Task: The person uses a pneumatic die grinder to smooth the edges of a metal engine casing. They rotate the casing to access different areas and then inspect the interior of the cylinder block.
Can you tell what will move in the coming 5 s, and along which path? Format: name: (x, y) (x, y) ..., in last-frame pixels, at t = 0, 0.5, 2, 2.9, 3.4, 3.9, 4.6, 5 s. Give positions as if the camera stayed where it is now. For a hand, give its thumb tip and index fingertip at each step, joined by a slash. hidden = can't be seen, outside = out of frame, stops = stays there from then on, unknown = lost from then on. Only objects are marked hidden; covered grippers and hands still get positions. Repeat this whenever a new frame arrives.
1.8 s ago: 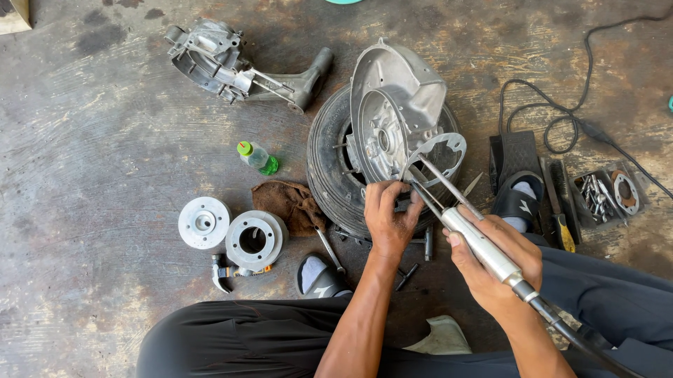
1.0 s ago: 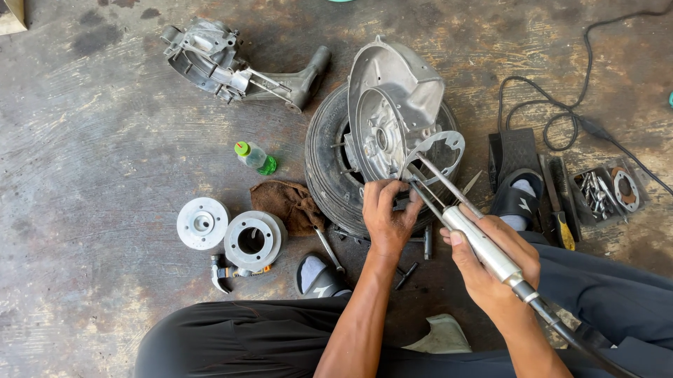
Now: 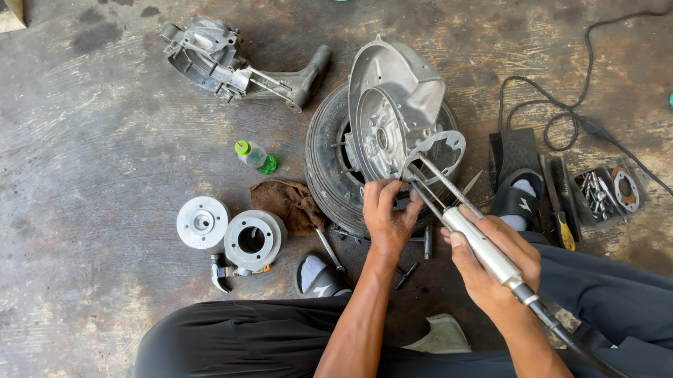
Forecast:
left hand: (418, 192)/(405, 186) (417, 191)/(404, 186) (416, 191)/(404, 185) (415, 192)/(403, 187) (414, 191)/(403, 186) (413, 193)/(398, 187) (409, 196)/(386, 187) (399, 201)/(389, 186)

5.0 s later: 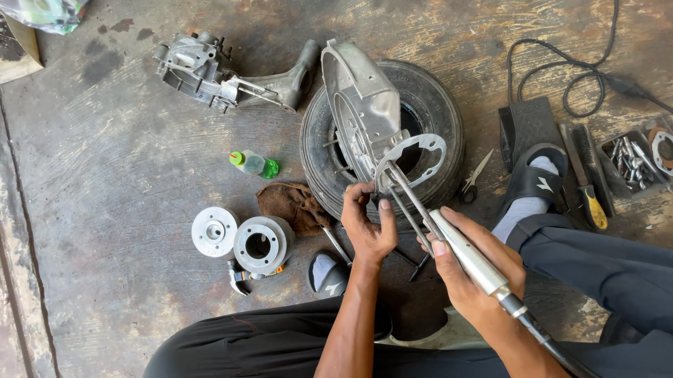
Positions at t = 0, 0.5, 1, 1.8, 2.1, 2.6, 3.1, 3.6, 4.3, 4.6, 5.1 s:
silver die grinder with flexible shaft: (469, 254) (469, 252) (467, 251) (466, 250) (463, 250) (495, 246) (519, 246) (529, 218) (509, 184) (501, 163) (474, 190)
left hand: (384, 201)/(373, 187) (387, 193)/(375, 187) (384, 195)/(373, 189) (385, 193)/(373, 188) (385, 201)/(373, 189) (396, 197)/(371, 189) (390, 193)/(362, 191) (389, 190)/(364, 190) (382, 189)/(368, 181) (378, 187)/(365, 181) (372, 188)/(360, 186)
right hand: (431, 247)/(446, 213) (432, 245)/(448, 212) (431, 248)/(444, 212) (432, 246)/(447, 212) (429, 246)/(442, 213) (464, 238)/(478, 208) (500, 231)/(501, 205) (515, 207)/(515, 185) (489, 167)/(496, 151) (499, 144)/(485, 142) (467, 181)/(465, 193)

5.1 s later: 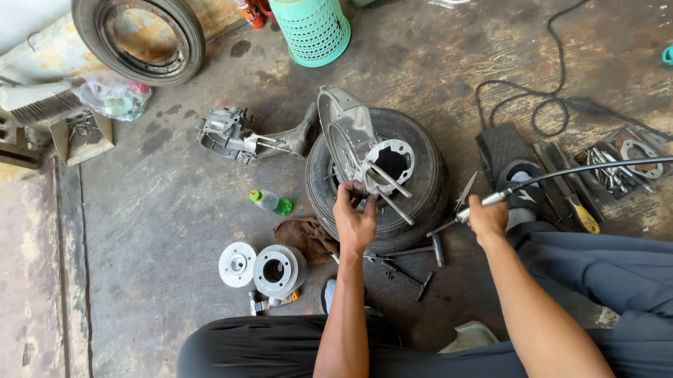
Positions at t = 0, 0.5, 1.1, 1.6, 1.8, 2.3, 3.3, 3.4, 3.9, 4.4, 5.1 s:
silver die grinder with flexible shaft: (483, 206) (480, 219) (490, 220) stops
aluminium engine casing half with studs and gasket: (351, 136) (352, 137) (351, 135) (349, 139) (349, 141) (343, 139) (366, 211) (367, 215) (339, 197) (332, 176) (346, 142)
left hand: (373, 192)/(362, 189) (373, 192)/(363, 188) (376, 190)/(362, 185) (374, 194)/(361, 187) (372, 196)/(360, 189) (367, 190)/(354, 184) (341, 168)/(342, 157) (340, 171)/(342, 159) (356, 166)/(356, 151) (377, 155)/(382, 152) (318, 143)/(305, 131)
right hand: (475, 198)/(475, 210) (477, 212)/(476, 227) (416, 155)/(411, 146) (391, 146)/(387, 142) (389, 149)/(384, 140) (357, 122)/(351, 114) (400, 112)/(376, 104) (402, 115)/(380, 106) (421, 136)/(388, 107) (410, 184)/(414, 176) (405, 192)/(413, 198)

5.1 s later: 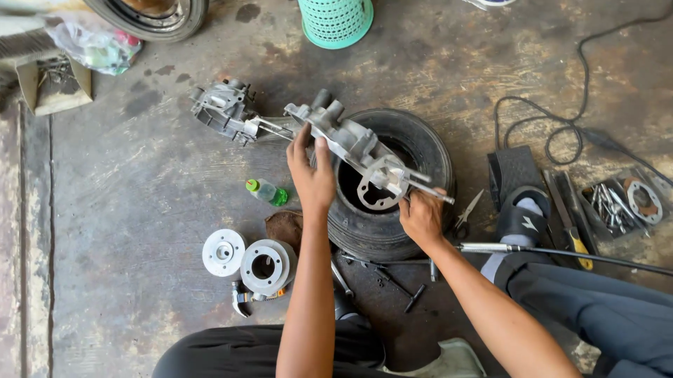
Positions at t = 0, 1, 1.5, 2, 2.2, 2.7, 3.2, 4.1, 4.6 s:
silver die grinder with flexible shaft: (485, 248) (485, 245) (496, 232) (471, 211) (443, 243) (422, 231) (429, 228) (433, 242) (435, 243)
aluminium engine casing half with studs and gasket: (349, 140) (340, 138) (337, 135) (333, 134) (329, 134) (328, 133) (334, 138) (353, 121) (358, 133)
left hand: (322, 141)/(308, 124) (368, 145)/(322, 141) (364, 155)/(322, 144) (380, 162)/(344, 131) (368, 160)/(337, 133) (345, 162)/(332, 142) (327, 145)/(317, 145) (381, 117)/(348, 109) (374, 222)/(364, 187)
right hand: (400, 199)/(408, 206) (461, 245)/(482, 272) (494, 226)/(489, 240) (461, 213)/(466, 208) (438, 245)/(442, 231) (417, 232)/(430, 224) (424, 232)/(437, 223) (423, 245)/(433, 235) (415, 247)/(428, 240)

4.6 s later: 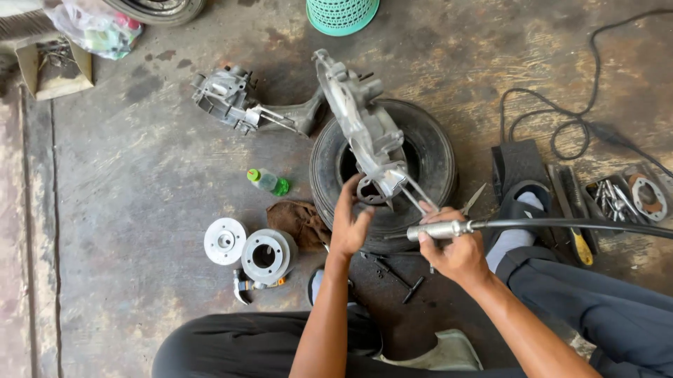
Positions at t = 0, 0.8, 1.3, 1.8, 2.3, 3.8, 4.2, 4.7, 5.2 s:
silver die grinder with flexible shaft: (437, 230) (444, 230) (519, 220) (479, 249) (476, 236) (438, 251) (438, 235) (433, 229) (438, 225)
aluminium engine casing half with studs and gasket: (361, 118) (353, 115) (354, 112) (361, 105) (358, 105) stops
left hand: (375, 208)/(365, 172) (392, 200)/(376, 177) (395, 196)/(379, 173) (399, 189)/(382, 169) (399, 187)/(380, 168) (395, 185)/(376, 166) (393, 185)/(374, 167) (391, 183)/(373, 169) (398, 191)/(373, 168)
right hand: (415, 233)/(428, 226) (429, 230)/(435, 226) (512, 211)/(554, 190) (472, 257)/(485, 250) (462, 248)/(485, 247) (429, 261)/(439, 244) (430, 231)/(431, 200) (428, 220)/(424, 203) (431, 216)/(430, 202)

